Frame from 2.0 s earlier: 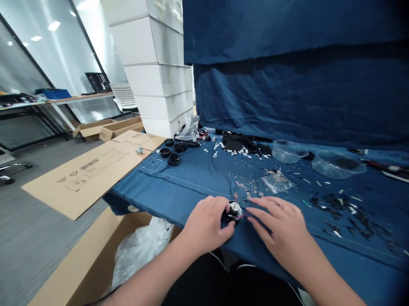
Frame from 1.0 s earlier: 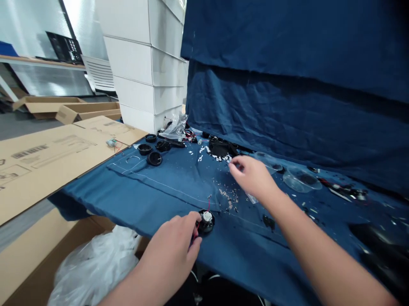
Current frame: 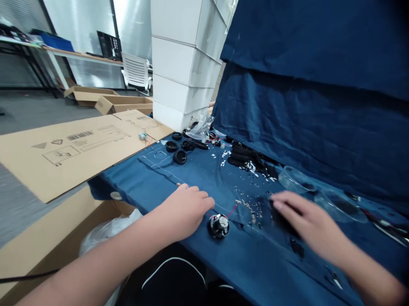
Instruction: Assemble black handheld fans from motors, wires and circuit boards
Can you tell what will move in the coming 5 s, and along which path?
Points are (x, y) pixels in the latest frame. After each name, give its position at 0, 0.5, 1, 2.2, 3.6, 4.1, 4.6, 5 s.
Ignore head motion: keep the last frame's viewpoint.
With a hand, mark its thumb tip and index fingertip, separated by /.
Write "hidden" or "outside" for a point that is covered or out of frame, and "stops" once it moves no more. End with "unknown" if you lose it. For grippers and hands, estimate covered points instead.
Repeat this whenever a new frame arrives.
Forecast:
round motor assembly with red wires and circuit board: (219, 225) (219, 225) (219, 225) (249, 264) (252, 266) stops
flat black oblong fan housing half: (286, 218) (289, 286) (292, 292) (275, 272) stops
left hand: (200, 215)/(209, 217) (217, 231)/(219, 215) (216, 222)/(216, 215) (242, 268)/(246, 249) (245, 267)/(246, 250) (242, 268)/(243, 252) (245, 267)/(245, 254) (246, 265)/(245, 254)
right hand: (275, 200)/(270, 197) (279, 291)/(276, 258) (282, 297)/(278, 263) (268, 288)/(260, 248) (260, 286)/(258, 248) (264, 282)/(257, 247) (267, 287)/(259, 247) (262, 279)/(259, 247)

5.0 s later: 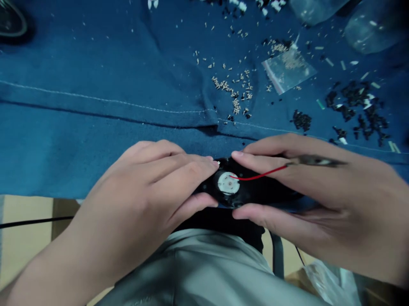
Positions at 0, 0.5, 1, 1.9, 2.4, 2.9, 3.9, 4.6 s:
round motor assembly with red wires and circuit board: (228, 184) (228, 184) (221, 178) (222, 181) (221, 181) (223, 180) (228, 181) (222, 181)
flat black oblong fan housing half: (262, 185) (260, 188) (251, 189) (251, 188) (252, 188) (264, 185) (260, 181) (253, 185)
left hand: (215, 196)/(215, 176) (216, 198)/(218, 173) (211, 196)/(212, 169) (213, 198)/(216, 174) (212, 190)/(220, 159) (208, 198)/(219, 158) (210, 200)/(206, 177) (210, 199)/(210, 171)
right hand: (242, 205)/(236, 160) (245, 206)/(235, 162) (233, 198)/(227, 172) (234, 194)/(229, 170) (238, 196)/(224, 163) (245, 205)/(230, 165) (242, 201)/(225, 159) (231, 205)/(221, 157)

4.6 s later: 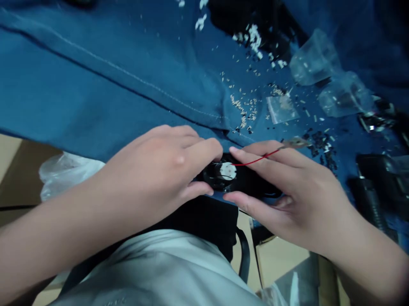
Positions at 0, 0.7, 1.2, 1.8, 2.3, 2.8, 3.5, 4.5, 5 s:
round motor assembly with red wires and circuit board: (227, 172) (214, 165) (218, 168) stops
flat black oblong fan housing half: (249, 180) (238, 171) (243, 173) stops
left hand: (208, 189)/(217, 163) (205, 183)/(221, 147) (179, 180)/(233, 77) outside (398, 140)/(393, 111) (248, 58)/(245, 47) (243, 58)/(239, 48) (263, 53)/(253, 52) (304, 69)/(295, 54)
right hand: (230, 192)/(231, 151) (302, 181)/(314, 143) unknown

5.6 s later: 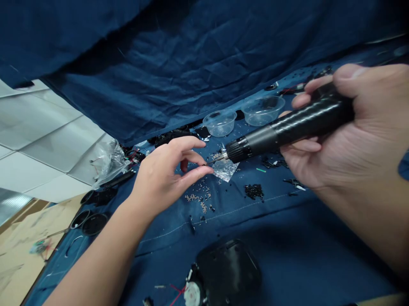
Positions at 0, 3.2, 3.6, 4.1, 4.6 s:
round motor assembly with red wires and circuit board: (193, 294) (193, 294) (206, 280) stops
flat black oblong fan housing half: (226, 274) (226, 274) (236, 267) stops
left hand: (209, 168)/(202, 146) (178, 262)/(206, 244) outside/(212, 274) outside/(211, 266) outside/(213, 253)
right hand: (335, 68)/(323, 86) outside unknown

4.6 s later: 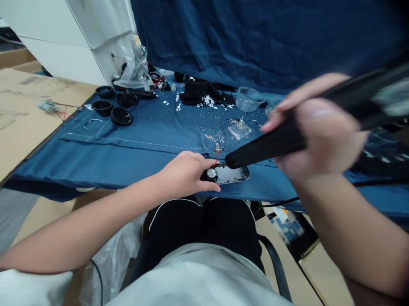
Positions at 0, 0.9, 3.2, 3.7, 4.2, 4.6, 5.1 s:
round motor assembly with red wires and circuit board: (211, 174) (209, 168) (229, 166) (229, 166) (227, 170) (216, 163) (205, 160)
flat black oblong fan housing half: (229, 174) (226, 169) (246, 174) (246, 174) (246, 176) (231, 185) (212, 185)
black electric screwdriver: (323, 119) (272, 140) stops
left hand: (218, 190)/(215, 167) (211, 172)/(216, 148) (209, 157)/(202, 154) (195, 156)/(194, 154) (237, 183)/(244, 174) (210, 177)/(221, 174) (207, 172)/(212, 177)
right hand: (294, 97)/(281, 109) (294, 143)/(271, 137) unknown

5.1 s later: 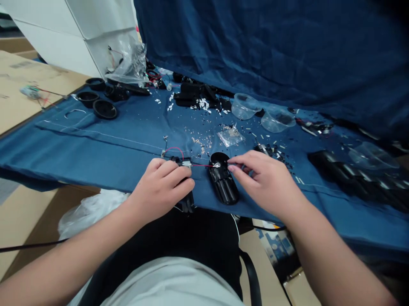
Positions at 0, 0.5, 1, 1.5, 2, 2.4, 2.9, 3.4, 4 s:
round motor assembly with red wires and circuit board: (184, 165) (189, 164) (194, 164) (194, 167) (196, 165) (201, 171) stops
flat black oblong fan housing half: (187, 194) (195, 195) (194, 196) (195, 196) (200, 194) (208, 181) (208, 184) (211, 179) (213, 183)
black fan housing half with battery compartment: (223, 178) (223, 178) (223, 178) (223, 178) (223, 178) (223, 178) (224, 172) (225, 171) (227, 169)
left hand: (182, 179)/(188, 185) (195, 180)/(197, 188) (193, 183)/(201, 189) (192, 185)/(196, 191) (206, 180)/(203, 188) (215, 204)/(223, 201) (235, 215)/(234, 195) (239, 215)/(236, 199) (241, 206)/(233, 193)
right hand: (232, 167)/(227, 166) (223, 171)/(220, 174) (220, 182)/(221, 184) (223, 188)/(228, 182) (224, 175)/(229, 177) (229, 177)/(228, 180) (227, 175)/(224, 178) (228, 179)/(226, 179) (229, 182)/(226, 181)

